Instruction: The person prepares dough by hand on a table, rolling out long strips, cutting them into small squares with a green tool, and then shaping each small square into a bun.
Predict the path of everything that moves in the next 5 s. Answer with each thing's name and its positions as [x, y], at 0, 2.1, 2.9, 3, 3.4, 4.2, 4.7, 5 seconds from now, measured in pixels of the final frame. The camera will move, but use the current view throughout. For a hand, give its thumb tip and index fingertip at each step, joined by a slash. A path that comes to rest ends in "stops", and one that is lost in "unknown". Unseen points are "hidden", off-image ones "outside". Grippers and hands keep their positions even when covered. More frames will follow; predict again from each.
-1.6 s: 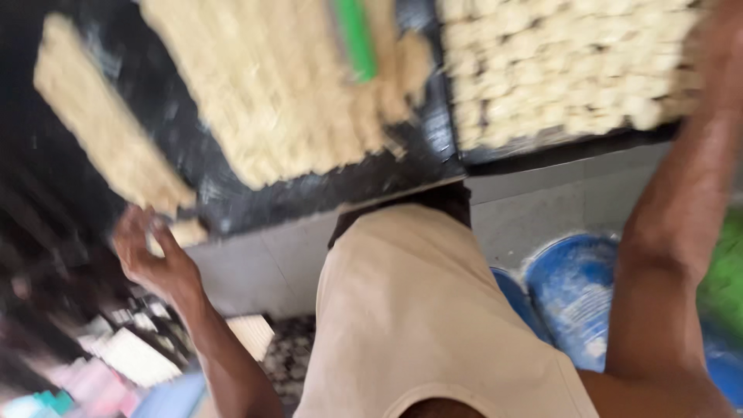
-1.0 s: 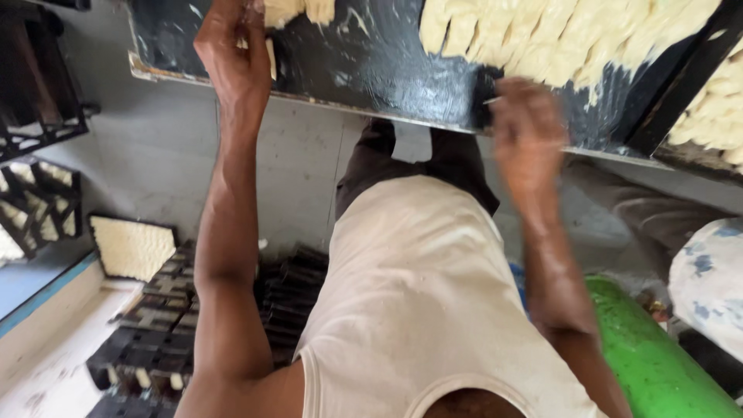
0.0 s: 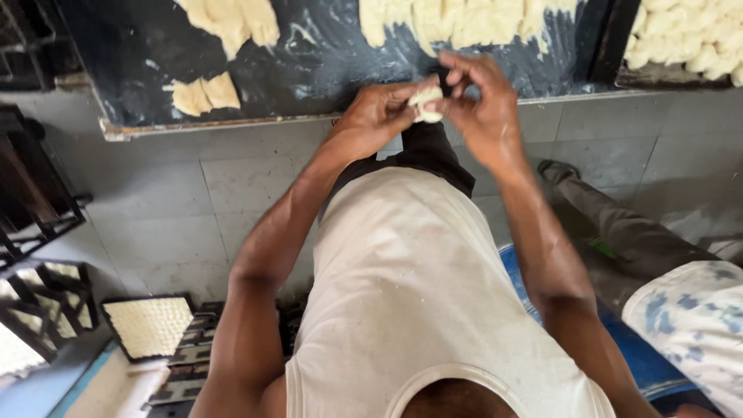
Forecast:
small dough piece: [221, 92] [189, 101] [301, 83] [365, 93] [413, 124] [453, 105] hidden hidden
left hand: [419, 111]/[435, 80] [271, 89]/[271, 69] [307, 91]/[308, 77] [363, 99]/[368, 79] [402, 147]/[413, 91] [489, 93]/[504, 73] [596, 14]/outside outside

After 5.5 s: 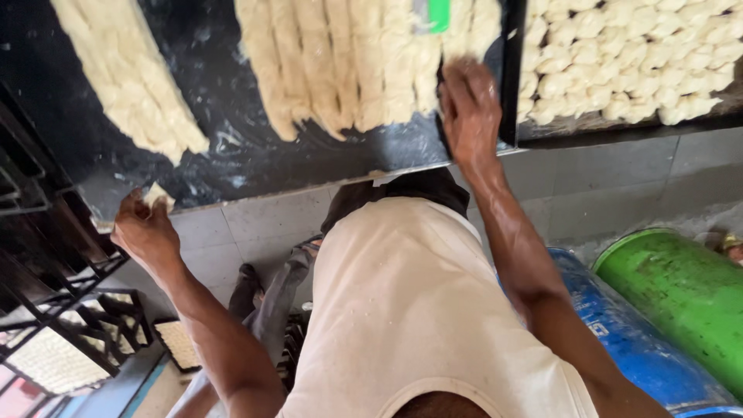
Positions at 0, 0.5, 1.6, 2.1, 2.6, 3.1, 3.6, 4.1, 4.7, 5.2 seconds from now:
long dough strip: [157, 72] [157, 72] [157, 72] [157, 72] [157, 72] [157, 72] [157, 72] [234, 138] [309, 204] [324, 191]
small dough piece: [157, 197] [204, 191] [355, 188] [492, 147] hidden hidden hidden hidden hidden hidden
left hand: [162, 204]/[145, 196] [205, 188]/[206, 174] [365, 187]/[366, 167] [460, 152]/[482, 128] [371, 107]/[379, 85] [195, 190]/[196, 174] [92, 233]/[84, 220] [190, 176]/[101, 136] [272, 185]/[233, 158] [262, 191]/[251, 186]
right hand: [443, 84]/[442, 65] [477, 122]/[474, 114] [374, 178]/[368, 164] [478, 151]/[490, 134] outside outside unknown

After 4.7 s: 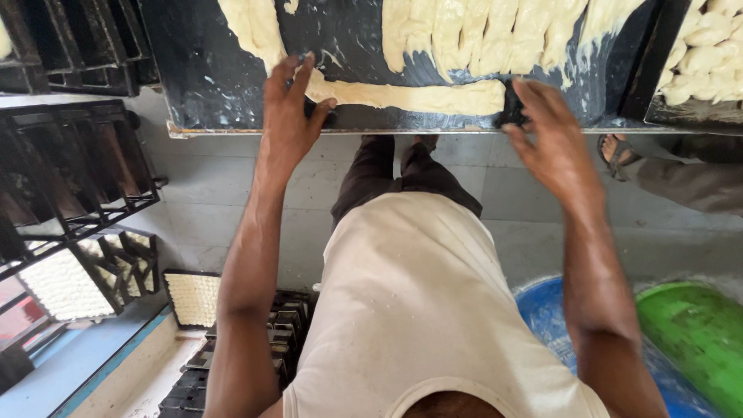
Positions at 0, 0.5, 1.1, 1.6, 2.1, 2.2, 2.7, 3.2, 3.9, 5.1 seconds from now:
green-handled dough scraper: outside outside outside outside [472, 16] [374, 45] [341, 39] [470, 34] [529, 35] outside
long dough strip: [409, 98] [417, 97] [434, 105] [375, 102] [382, 88] [382, 88] [412, 106] [499, 93] hidden hidden
small dough piece: hidden hidden hidden hidden hidden hidden [308, 101] [274, 94] [320, 92] [251, 101]
left hand: [338, 102]/[314, 57] [335, 98]/[325, 90] [328, 112]/[326, 85] [285, 116]/[277, 94] [289, 104]/[263, 55] [307, 110]/[283, 65] [309, 114]/[297, 80] [279, 108]/[274, 69] [319, 88]/[327, 77] [251, 103]/[253, 80]
right hand: [504, 129]/[505, 91] [470, 148]/[524, 74] [354, 168]/[391, 86] unknown

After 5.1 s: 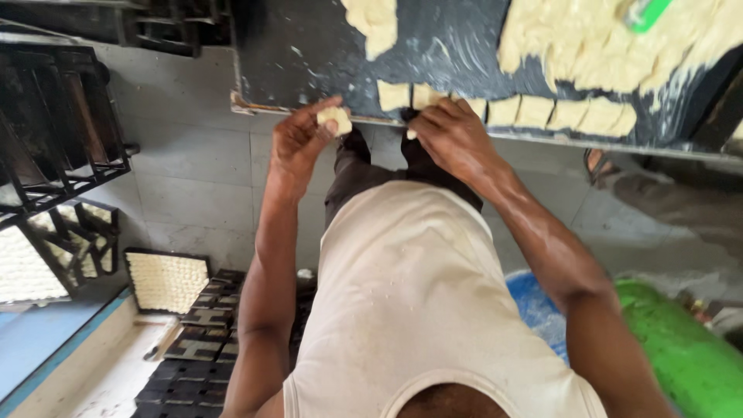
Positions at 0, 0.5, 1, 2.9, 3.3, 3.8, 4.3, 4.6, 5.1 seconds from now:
small dough piece: [334, 120] [328, 113] [442, 93] hidden hidden hidden hidden hidden hidden
small dough piece: [600, 116] [600, 116] [600, 116] [600, 116] [583, 103] [561, 92] [603, 120] [648, 142] hidden
left hand: [337, 122]/[338, 99] [331, 114]/[332, 89] [433, 112]/[439, 69] [578, 121]/[600, 100] [569, 108]/[589, 100] [558, 100]/[575, 85] [595, 132]/[621, 104] [631, 137]/[642, 133] [678, 77]/[704, 70]
right hand: [418, 141]/[414, 128] [425, 19]/[420, 5] [445, 99]/[450, 76] outside [619, 148]/[635, 134] [569, 115]/[583, 87] [611, 125]/[629, 115] [637, 162]/[662, 148] unknown

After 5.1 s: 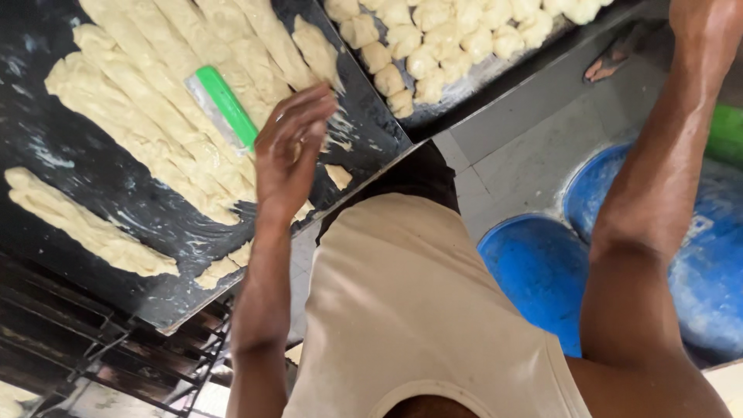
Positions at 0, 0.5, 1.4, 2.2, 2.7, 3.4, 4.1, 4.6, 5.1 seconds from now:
small dough piece: [302, 211] [300, 198] hidden [217, 251] [285, 153] hidden hidden hidden hidden
small dough piece: hidden hidden [271, 211] [271, 211] [271, 211] [271, 211] [271, 211] [213, 242] [218, 256]
left hand: [327, 121]/[334, 104] [312, 218]/[303, 201] unknown

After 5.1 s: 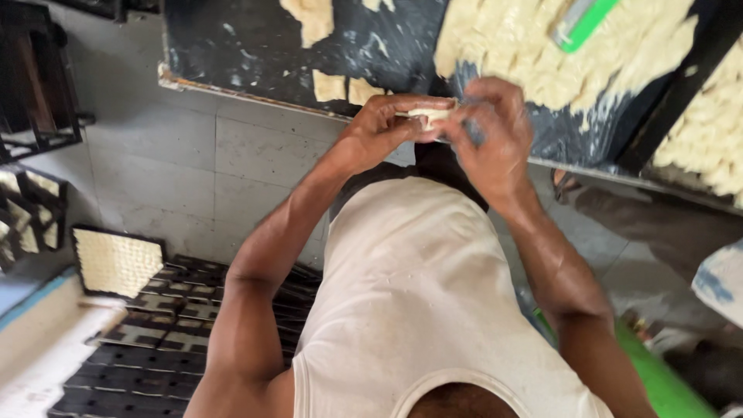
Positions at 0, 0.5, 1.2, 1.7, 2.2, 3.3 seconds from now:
small dough piece: [430, 116] [514, 97] [717, 94] hidden hidden hidden
small dough piece: [413, 124] [413, 124] [413, 124] [413, 124] [417, 97] [430, 120]
left hand: [424, 123]/[442, 102] [519, 104]/[528, 80] [668, 102]/[715, 82] [495, 62]/[510, 51] [434, 94]/[444, 78] [430, 124]/[445, 104]
right hand: [442, 125]/[452, 108] [583, 186]/[578, 182] [728, 102]/[739, 83] unknown

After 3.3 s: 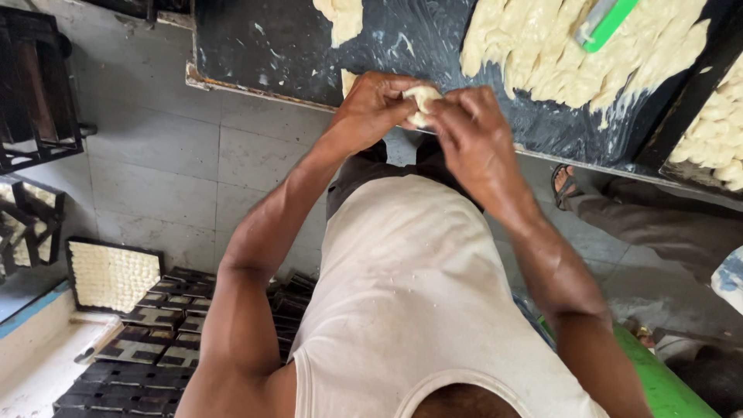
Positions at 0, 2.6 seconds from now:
left hand: [422, 107]/[437, 87] outside

